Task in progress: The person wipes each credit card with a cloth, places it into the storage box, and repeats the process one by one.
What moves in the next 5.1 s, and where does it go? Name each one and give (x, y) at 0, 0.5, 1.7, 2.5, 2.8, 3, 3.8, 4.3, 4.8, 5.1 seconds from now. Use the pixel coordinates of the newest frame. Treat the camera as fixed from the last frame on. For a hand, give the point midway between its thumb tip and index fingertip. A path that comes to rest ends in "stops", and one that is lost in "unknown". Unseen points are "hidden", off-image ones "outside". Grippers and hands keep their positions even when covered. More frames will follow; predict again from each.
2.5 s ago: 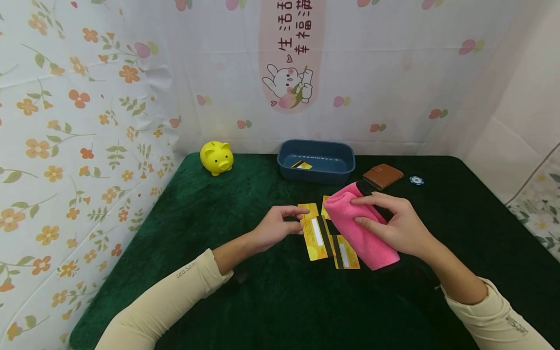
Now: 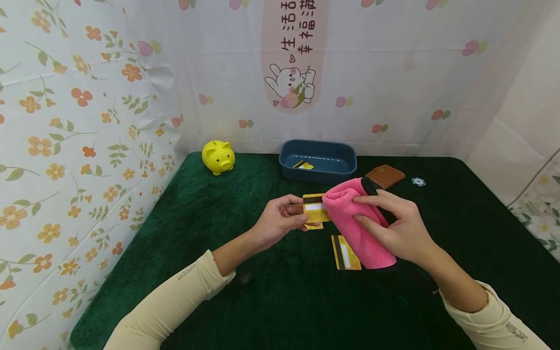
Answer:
pink cloth: (359, 224) (353, 222) (347, 228) (361, 229) (367, 226) (369, 222) (371, 212) (370, 214) (367, 218) (365, 220)
yellow credit card: (321, 207) (315, 210) (320, 196) (319, 199) (319, 200) (318, 201) (316, 196) (317, 201) (316, 203) (316, 206)
left hand: (310, 211) (314, 210) (311, 197) (305, 197) (305, 198) (304, 199) (298, 193) (305, 198) (311, 204) (314, 207)
right hand: (359, 211) (353, 211) (346, 220) (361, 221) (368, 218) (370, 214) (373, 202) (371, 204) (367, 207) (364, 208)

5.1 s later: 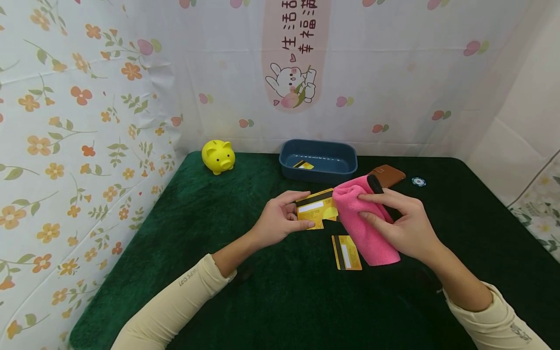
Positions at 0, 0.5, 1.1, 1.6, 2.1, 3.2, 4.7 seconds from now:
pink cloth: (366, 221) (362, 222) (361, 225) (359, 226) stops
right hand: (366, 208) (362, 211) (362, 212) (359, 214) stops

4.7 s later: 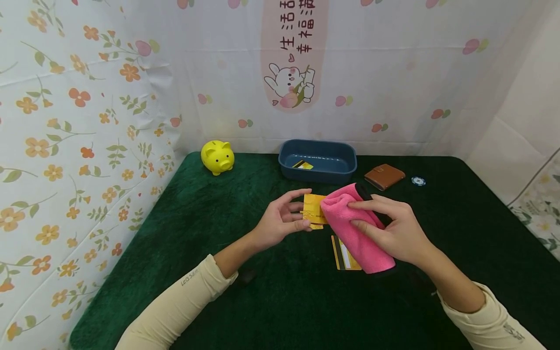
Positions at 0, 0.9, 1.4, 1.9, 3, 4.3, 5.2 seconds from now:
pink cloth: (356, 228) (358, 223) (350, 223) (346, 226) (351, 232) (366, 223) (370, 213)
yellow credit card: (320, 209) (321, 206) (317, 211) (313, 214) (317, 203) (315, 198) (310, 185)
left hand: (313, 205) (315, 212) (318, 215) (317, 215) (311, 206) (305, 199) (296, 186)
right hand: (356, 216) (357, 210) (349, 212) (344, 217) (348, 227) (366, 215) (373, 202)

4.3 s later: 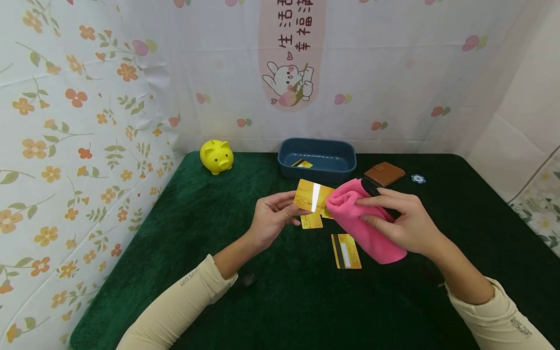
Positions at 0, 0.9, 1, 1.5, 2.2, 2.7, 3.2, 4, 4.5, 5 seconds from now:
yellow credit card: (314, 197) (309, 184) (309, 183) (306, 168) (302, 156) (306, 154) (307, 152) (305, 163) stops
left hand: (304, 198) (295, 186) (293, 183) (292, 170) (291, 157) (295, 152) (297, 151) (301, 159) (300, 168) (302, 186)
right hand: (365, 214) (372, 201) (373, 202) (374, 205) (370, 207) (371, 208) (370, 209) (369, 208) (369, 211) (365, 212)

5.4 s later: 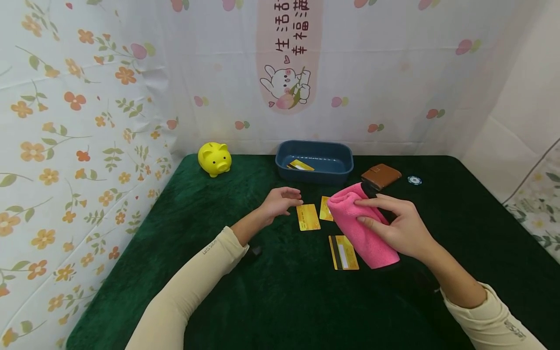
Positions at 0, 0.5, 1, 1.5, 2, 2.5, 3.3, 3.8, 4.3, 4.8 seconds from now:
yellow credit card: (308, 217) (308, 217) (308, 217) (308, 217) (309, 218) (305, 215) (294, 212) (313, 214) (320, 208) (322, 209)
left hand: (304, 197) (307, 204) (307, 208) (309, 213) (309, 213) (305, 205) (292, 203) (305, 205) (311, 203) (315, 204)
right hand: (363, 213) (363, 213) (362, 214) (360, 214) (360, 215) (359, 216) (356, 217) (351, 218) (353, 219) (356, 219)

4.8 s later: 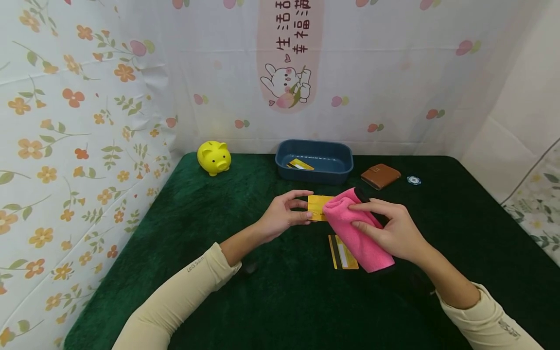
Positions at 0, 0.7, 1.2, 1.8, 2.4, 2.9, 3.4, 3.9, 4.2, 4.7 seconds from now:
pink cloth: (357, 230) (358, 229) (361, 221) (358, 219) (349, 220) (349, 228) (352, 231) (359, 229) (363, 226) (363, 217)
yellow credit card: (324, 208) (324, 208) (323, 205) (323, 206) (321, 211) (322, 194) (327, 196) (323, 197) (321, 197) (316, 201)
left hand: (315, 203) (317, 207) (313, 204) (314, 203) (323, 203) (321, 201) (317, 196) (311, 195) (308, 195) (305, 198)
right hand: (357, 218) (357, 216) (363, 207) (359, 205) (350, 208) (348, 215) (353, 220) (359, 218) (363, 214) (364, 205)

